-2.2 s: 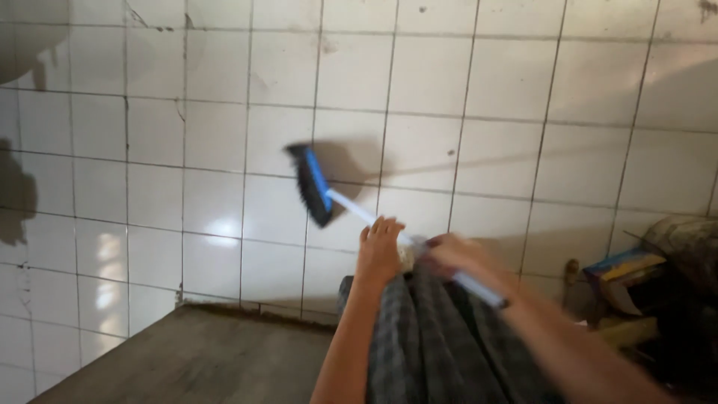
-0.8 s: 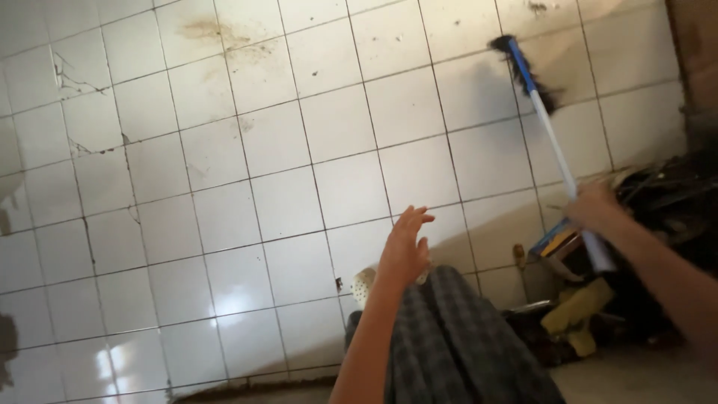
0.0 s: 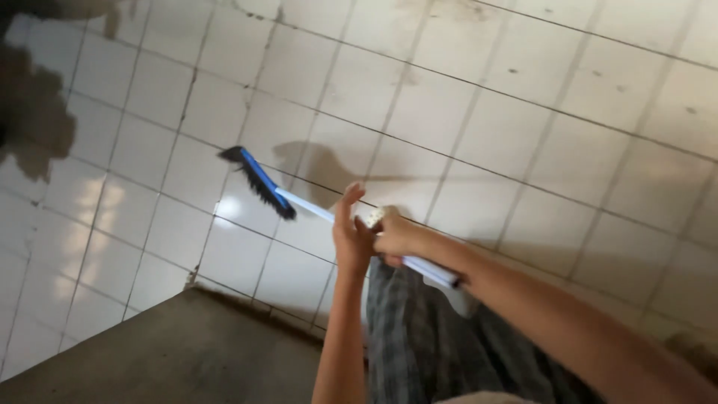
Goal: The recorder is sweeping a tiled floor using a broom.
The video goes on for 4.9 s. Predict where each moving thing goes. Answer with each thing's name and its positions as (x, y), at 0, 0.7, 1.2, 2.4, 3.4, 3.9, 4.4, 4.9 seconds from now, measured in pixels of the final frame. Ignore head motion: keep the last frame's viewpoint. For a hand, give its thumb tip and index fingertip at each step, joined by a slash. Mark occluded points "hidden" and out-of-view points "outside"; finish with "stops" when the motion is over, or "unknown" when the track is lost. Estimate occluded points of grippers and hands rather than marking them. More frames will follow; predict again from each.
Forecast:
blue broom with black bristles: (317, 211) (399, 52) (583, 49) (279, 41) (335, 137) (489, 135) (520, 196) (538, 98)
left hand: (354, 222)/(359, 189) (336, 103)/(346, 80) (394, 95)/(410, 65) (235, 92)/(243, 61) (265, 84)/(288, 59) (351, 100)/(379, 74) (410, 101)/(444, 74) (399, 75)/(426, 43)
right hand: (380, 247)/(371, 238) (435, 94)/(431, 103) (566, 106)/(570, 112) (309, 90)/(311, 99) (353, 187)/(355, 195) (478, 205)/(489, 205) (540, 268)/(542, 273) (533, 163)/(539, 166)

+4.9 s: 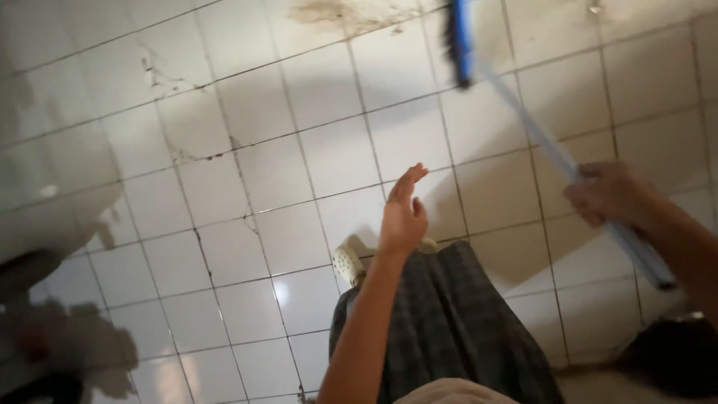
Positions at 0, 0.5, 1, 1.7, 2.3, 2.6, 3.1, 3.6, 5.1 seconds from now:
blue broom with black bristles: (533, 129) (177, 195) (220, 44) (277, 28) (402, 78) (448, 34) (357, 162) (542, 38) outside
left hand: (414, 201)/(421, 166) (200, 205)/(188, 175) (140, 98)/(138, 67) (188, 57)/(194, 30) (239, 45)/(251, 20) (270, 40)/(286, 16) (343, 134)/(372, 108) (398, 109)/(424, 81) outside
right hand: (570, 192)/(573, 186) (241, 201)/(240, 204) (258, 64)/(265, 74) (298, 79)/(303, 85) (437, 125)/(446, 128) (438, 76)/(448, 77) (371, 200)/(381, 192) (526, 114)/(536, 116) outside

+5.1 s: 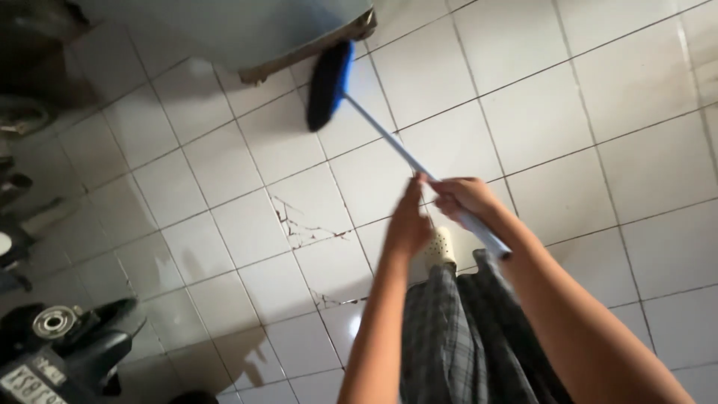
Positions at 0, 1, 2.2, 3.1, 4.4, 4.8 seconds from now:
blue broom with black bristles: (393, 144) (462, 194) outside outside outside outside
left hand: (419, 213)/(419, 175) (549, 186)/(582, 138) outside outside outside outside
right hand: (438, 182)/(434, 192) (554, 261)/(539, 246) outside outside outside outside

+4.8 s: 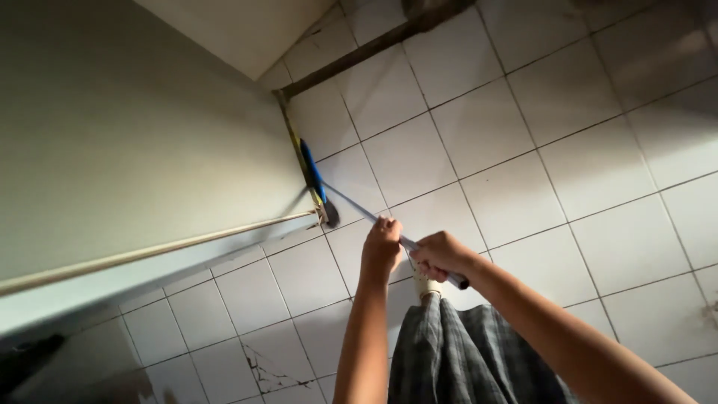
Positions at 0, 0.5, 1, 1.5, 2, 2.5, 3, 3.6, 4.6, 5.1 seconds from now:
blue broom with black bristles: (361, 210) (340, 142) (489, 148) (525, 191) (389, 206) (588, 250) (413, 287) outside (581, 147) (577, 30)
left hand: (393, 239)/(397, 229) (382, 175)/(374, 159) (522, 207)/(524, 207) (569, 281)/(560, 289) (429, 259)/(430, 255) (618, 342)/(609, 345) (450, 331)/(451, 334) outside (603, 224)/(591, 224) (536, 130)/(541, 117)
right hand: (412, 255)/(416, 263) (383, 191)/(383, 197) (530, 239)/(518, 234) (579, 356)/(566, 355) (440, 284)/(437, 291) (608, 397)/(601, 395) (454, 370)/(450, 367) outside (612, 252)/(588, 249) (577, 104)/(561, 105)

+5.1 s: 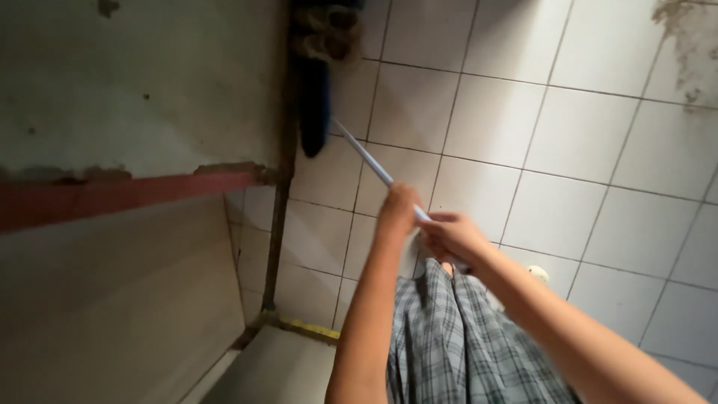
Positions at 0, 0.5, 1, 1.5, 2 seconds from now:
blue broom with black bristles: (368, 157) (568, 110) (521, 60) outside outside
left hand: (423, 214)/(416, 205) (607, 189)/(594, 190) (573, 118)/(563, 122) outside outside
right hand: (423, 221)/(416, 226) (582, 218)/(576, 226) (585, 121)/(568, 127) outside outside

